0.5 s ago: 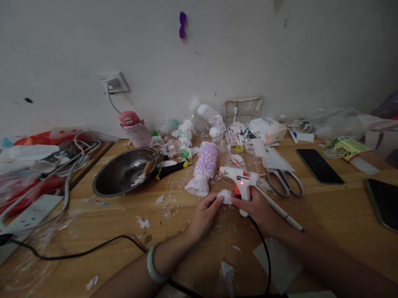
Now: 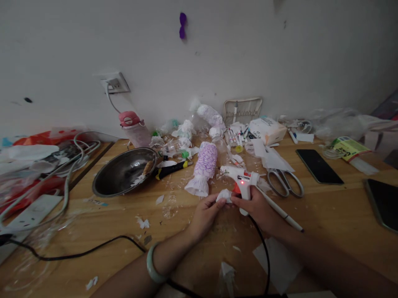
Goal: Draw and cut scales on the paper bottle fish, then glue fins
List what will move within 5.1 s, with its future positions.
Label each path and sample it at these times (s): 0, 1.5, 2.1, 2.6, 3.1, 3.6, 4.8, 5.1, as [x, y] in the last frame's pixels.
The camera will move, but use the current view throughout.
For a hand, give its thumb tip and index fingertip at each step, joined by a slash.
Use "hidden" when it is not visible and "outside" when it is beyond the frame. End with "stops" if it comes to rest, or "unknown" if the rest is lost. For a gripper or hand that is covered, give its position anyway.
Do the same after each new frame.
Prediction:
white hot glue gun with red trigger: [242, 181] [251, 182] [249, 182] stops
small white paper fin: [225, 196] [211, 187] stops
left hand: [227, 198]/[231, 202] [212, 187]/[214, 189] stops
right hand: [231, 197]/[233, 193] [241, 195]/[244, 197] [241, 196]/[242, 195] [240, 197]/[242, 196] [241, 197]/[242, 196] [240, 196]/[239, 196] [236, 197]/[242, 202] [235, 199]/[238, 197]

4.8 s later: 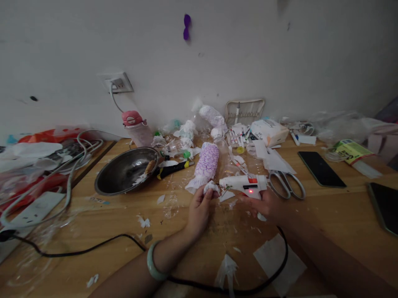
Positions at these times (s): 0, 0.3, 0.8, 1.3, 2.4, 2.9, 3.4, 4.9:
white hot glue gun with red trigger: [249, 185] [249, 185] [257, 182] [258, 182] [260, 179] [248, 193] [248, 207] [250, 216]
small white paper fin: [211, 188] [211, 188] [211, 186] [211, 187] [211, 187] [215, 191] [227, 206] [234, 215]
left hand: [213, 188]/[216, 190] [213, 187]/[216, 190] [213, 187]/[214, 190] [213, 187]/[214, 190] [213, 188]/[215, 190] [217, 194]/[221, 196] [226, 209]/[234, 206] [232, 216]/[242, 216]
right hand: [237, 198]/[243, 203] [236, 200]/[239, 198] [242, 194]/[250, 201] [242, 194]/[247, 197] [244, 184]/[248, 198] [243, 203]/[247, 205] [249, 224]/[253, 219] unknown

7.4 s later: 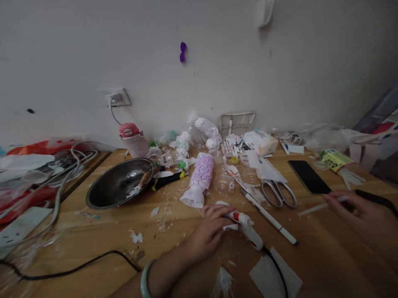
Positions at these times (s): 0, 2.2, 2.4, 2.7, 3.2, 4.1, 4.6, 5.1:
white hot glue gun with red trigger: [244, 224] [246, 224] [246, 224] [242, 215] [255, 193] [254, 204] stops
small white paper fin: [231, 227] [252, 252] [250, 248] [235, 230] [214, 204] [209, 202] stops
left hand: [227, 227]/[236, 227] [245, 252]/[255, 244] [240, 250]/[250, 240] [226, 231]/[236, 228] [212, 205]/[217, 211] [211, 202]/[213, 207] stops

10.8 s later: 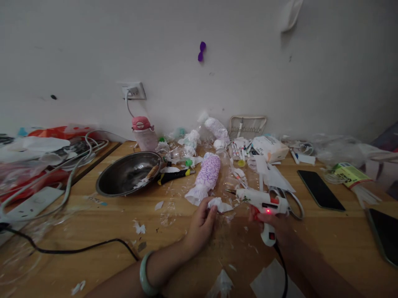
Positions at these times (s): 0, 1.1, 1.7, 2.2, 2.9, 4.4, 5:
white hot glue gun with red trigger: [267, 204] [249, 203] [247, 205] [247, 206] [246, 209] [253, 204] [264, 205]
small white paper fin: [219, 204] [232, 226] [231, 226] [230, 227] [229, 227] [227, 219] [219, 205]
left hand: [217, 206]/[219, 205] [235, 228]/[234, 231] [234, 226]/[234, 230] [235, 226]/[233, 231] [233, 226]/[231, 232] [231, 217]/[229, 222] [219, 205]/[215, 207]
right hand: [254, 214]/[253, 218] [237, 218]/[235, 216] [237, 223]/[234, 223] [237, 225]/[233, 223] [233, 225]/[233, 225] [239, 214]/[242, 217] [251, 214]/[252, 218]

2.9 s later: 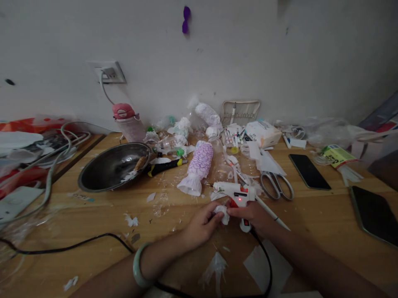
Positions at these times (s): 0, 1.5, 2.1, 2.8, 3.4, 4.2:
white hot glue gun with red trigger: [239, 195] [246, 190] [257, 190] [267, 175] [263, 181] [261, 184]
small white paper fin: [222, 214] [220, 205] [212, 193] [213, 196] [224, 213] [210, 194]
left hand: [226, 212]/[224, 218] [224, 204]/[222, 209] [212, 193]/[209, 195] [211, 194]/[207, 197] [227, 210]/[223, 212] [209, 192]/[207, 193]
right hand: [226, 211]/[227, 210] [232, 200]/[235, 203] [244, 200]/[245, 202] [258, 183]/[256, 181] [258, 181]/[253, 187] [249, 193]/[251, 199]

